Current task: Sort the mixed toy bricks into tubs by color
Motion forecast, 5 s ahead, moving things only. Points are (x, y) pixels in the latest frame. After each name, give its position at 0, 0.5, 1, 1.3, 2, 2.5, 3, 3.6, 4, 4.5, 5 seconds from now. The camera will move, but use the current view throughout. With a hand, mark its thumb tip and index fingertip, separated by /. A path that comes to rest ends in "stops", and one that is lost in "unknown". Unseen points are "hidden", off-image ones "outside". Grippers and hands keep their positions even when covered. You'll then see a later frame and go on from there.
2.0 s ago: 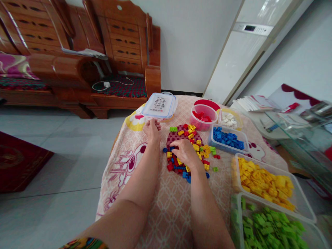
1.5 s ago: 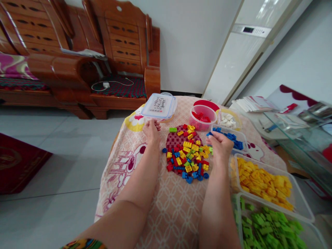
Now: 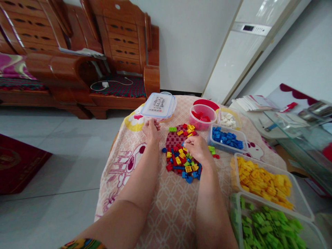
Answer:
small blue brick: (183, 145) (219, 144) hidden hidden hidden hidden hidden hidden hidden hidden hidden
small blue brick: hidden hidden hidden hidden (173, 152) (174, 149) (217, 141) hidden hidden hidden hidden
round blue brick: (164, 150) (164, 150) (164, 150) (164, 150) (164, 150) (164, 150) (164, 150) (164, 150) (164, 149) (168, 143) (217, 135)
right hand: (185, 145)/(184, 148) (225, 138)/(226, 133) (181, 143)/(178, 141) (176, 154)/(171, 150) (176, 154)/(171, 151) (173, 152)/(172, 152) (222, 135)/(225, 131) (170, 142)/(168, 142) (165, 151)/(166, 151) (168, 145)/(168, 144) (215, 136)/(217, 134)

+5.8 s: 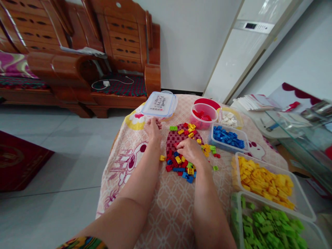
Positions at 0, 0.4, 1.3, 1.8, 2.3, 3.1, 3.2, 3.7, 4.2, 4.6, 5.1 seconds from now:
dark blue brick: (176, 154) (174, 153) (216, 137) hidden hidden hidden hidden hidden hidden hidden hidden
rounded blue brick: (169, 162) (169, 162) (169, 162) (169, 162) (169, 162) (169, 162) (169, 162) (161, 161) (161, 155) (191, 131) hidden
right hand: (179, 150)/(177, 152) (177, 154)/(175, 154) (216, 135)/(217, 133) (195, 137)/(193, 138) (170, 157)/(168, 158) (169, 162)/(168, 161) (167, 164)/(166, 161) (163, 161)/(163, 158) (165, 157)/(167, 160) (191, 133)/(191, 138) (220, 136)/(216, 137)

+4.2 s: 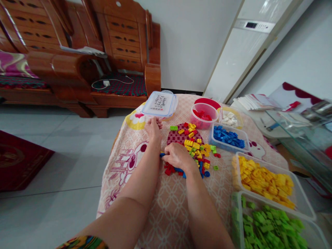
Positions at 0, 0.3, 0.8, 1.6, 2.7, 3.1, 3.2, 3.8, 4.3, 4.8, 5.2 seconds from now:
rounded blue brick: (162, 154) (192, 131) hidden hidden hidden hidden hidden hidden hidden hidden hidden
small blue brick: hidden hidden hidden hidden (194, 143) (221, 138) hidden hidden hidden hidden hidden
long thin blue brick: hidden hidden hidden hidden (189, 150) (189, 150) (189, 150) (185, 148) (211, 133) hidden hidden
right hand: (165, 157)/(167, 159) (192, 133)/(192, 138) (220, 136)/(217, 137) (214, 157)/(214, 162) (196, 140)/(195, 140) (226, 135)/(228, 130) (224, 135)/(223, 131) (185, 147)/(187, 150) (216, 134)/(217, 134) (195, 142)/(196, 143) (190, 154)/(188, 155)

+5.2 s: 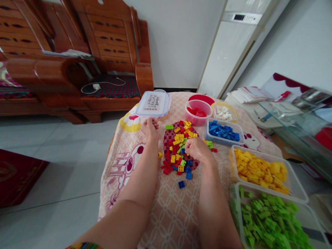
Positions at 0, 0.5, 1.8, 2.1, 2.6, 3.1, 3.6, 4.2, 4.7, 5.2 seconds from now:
small blue brick: hidden hidden hidden hidden hidden (185, 158) (186, 157) (209, 134) hidden hidden
left hand: (152, 117)/(154, 120) (152, 118)/(154, 120) (152, 118)/(155, 120) (152, 117)/(154, 120) (152, 118)/(154, 120) (152, 118)/(154, 120) (152, 118)/(154, 120) (152, 118)/(154, 120) (152, 114)/(156, 119) (168, 112)/(170, 117)
right hand: (187, 151)/(185, 153) (181, 152)/(186, 156) (190, 143)/(189, 143) (182, 158)/(179, 156) (184, 158)/(183, 157) (185, 156)/(185, 157) (190, 153)/(187, 153) (210, 132)/(209, 131) (214, 130)/(211, 129) (201, 145)/(196, 147)

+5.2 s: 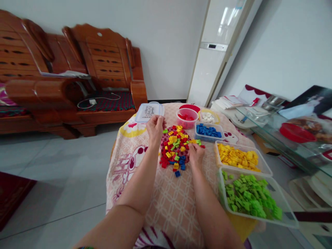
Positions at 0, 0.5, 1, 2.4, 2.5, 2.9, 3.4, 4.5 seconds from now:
left hand: (162, 117)/(164, 121) (186, 174)/(191, 165) (186, 159)/(190, 155) (187, 158)/(189, 155) (186, 158)/(189, 155) (177, 155)/(183, 150) (163, 155)/(168, 145) (162, 155)/(168, 148)
right hand: (190, 143)/(187, 146) (196, 153)/(192, 153) (199, 160)/(194, 156) (198, 159)/(194, 156) (199, 159)/(194, 156) (197, 160)/(194, 156) (189, 161)/(185, 154) (193, 149)/(190, 144)

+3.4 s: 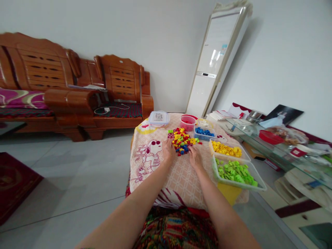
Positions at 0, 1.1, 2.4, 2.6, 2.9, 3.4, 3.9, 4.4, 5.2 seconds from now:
square blue brick: hidden hidden (193, 148) (202, 133) hidden hidden hidden hidden hidden
small blue brick: hidden hidden hidden hidden hidden (183, 152) (195, 148) (201, 136) hidden
right hand: (190, 152)/(187, 147) (193, 143)/(190, 140) (193, 147)/(191, 146) (200, 135)/(200, 132) (194, 145)/(192, 141) (186, 149)/(183, 148) (193, 148)/(191, 147) (200, 140)/(198, 135) (185, 151)/(179, 146)

